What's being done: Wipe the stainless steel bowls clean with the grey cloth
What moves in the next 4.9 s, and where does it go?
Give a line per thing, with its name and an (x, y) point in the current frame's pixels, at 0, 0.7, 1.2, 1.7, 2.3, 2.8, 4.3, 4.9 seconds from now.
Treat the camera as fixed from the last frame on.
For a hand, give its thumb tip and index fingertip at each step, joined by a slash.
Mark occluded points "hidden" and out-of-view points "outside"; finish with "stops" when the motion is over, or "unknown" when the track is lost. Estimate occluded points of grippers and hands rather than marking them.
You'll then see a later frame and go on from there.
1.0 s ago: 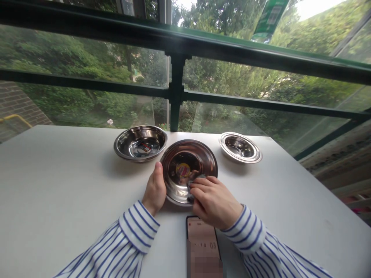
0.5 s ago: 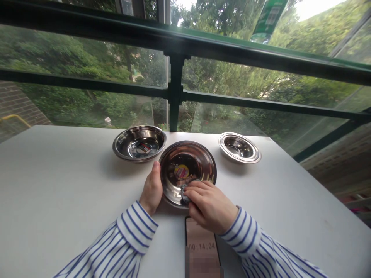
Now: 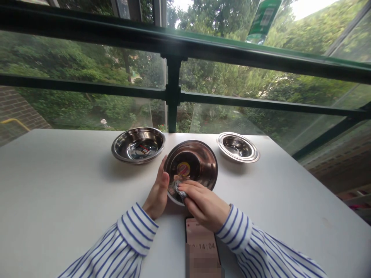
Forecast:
grey cloth: (180, 192) (180, 193) (183, 192) (187, 189) (189, 190) (190, 190) (186, 194) (182, 195)
right hand: (186, 201)/(175, 192) (186, 203)/(178, 198) (189, 206)/(177, 196) (191, 203)/(182, 198) (194, 199)/(186, 197) (193, 199)/(187, 198) (193, 207)/(179, 196) (191, 206)/(177, 193)

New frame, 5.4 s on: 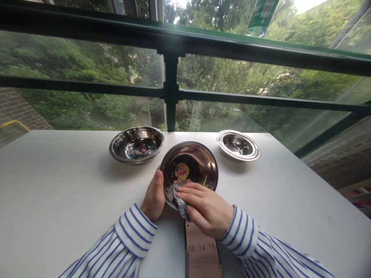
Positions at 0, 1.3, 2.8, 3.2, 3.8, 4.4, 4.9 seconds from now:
grey cloth: (180, 201) (187, 201) (190, 199) (190, 202) (190, 202) (192, 199) (183, 202)
right hand: (188, 209)/(175, 197) (188, 205)/(183, 205) (195, 203)/(198, 210) (195, 205)/(191, 209) (194, 205)/(193, 210) (197, 204)/(195, 209) (188, 206)/(179, 204)

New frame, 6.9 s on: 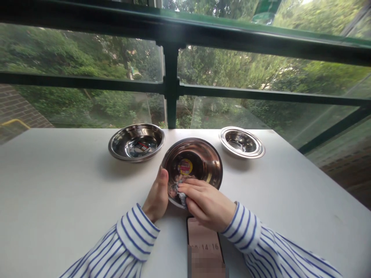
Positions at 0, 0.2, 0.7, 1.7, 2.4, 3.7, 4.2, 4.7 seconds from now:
grey cloth: (181, 195) (170, 196) (173, 197) (176, 198) (189, 193) (173, 199) (174, 199) (182, 191)
left hand: (161, 168)/(177, 161) (155, 168)/(171, 159) (153, 166)/(168, 158) (154, 166)/(168, 161) (154, 165)/(171, 156) (154, 163)/(171, 157) (156, 162)/(172, 156) (159, 161)/(172, 154)
right hand: (185, 201)/(174, 192) (177, 204)/(166, 191) (180, 204)/(170, 194) (183, 203)/(173, 197) (193, 196)/(189, 197) (178, 210)/(170, 192) (180, 207)/(171, 193) (188, 197)/(179, 187)

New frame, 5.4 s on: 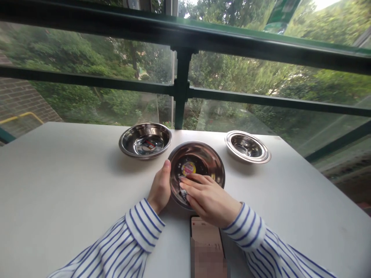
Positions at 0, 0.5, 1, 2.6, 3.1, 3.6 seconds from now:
grey cloth: (184, 192) (179, 196) (190, 197) (183, 199) (186, 198) (183, 193)
right hand: (190, 198)/(180, 188) (186, 204)/(177, 194) (194, 201)/(186, 194) (186, 203)/(179, 201) (189, 203)/(185, 203) (186, 202)/(179, 189)

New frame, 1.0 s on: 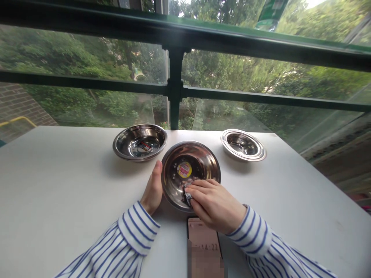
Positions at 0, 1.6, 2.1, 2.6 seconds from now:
grey cloth: (188, 197) (180, 200) (184, 199) (181, 194)
right hand: (191, 202)/(184, 195) (184, 203)/(177, 202) (187, 203)/(183, 203) (184, 202)/(177, 189)

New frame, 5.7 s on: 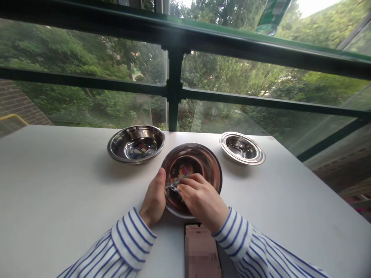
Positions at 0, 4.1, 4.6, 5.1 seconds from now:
grey cloth: (175, 186) (197, 191) (192, 195) (187, 191)
left hand: (162, 168)/(177, 162) (155, 164)/(171, 156) (158, 165)/(172, 160) (159, 166)/(174, 163)
right hand: (182, 190)/(179, 193) (204, 204)/(192, 196) (197, 202)/(189, 199) (191, 198)/(187, 198)

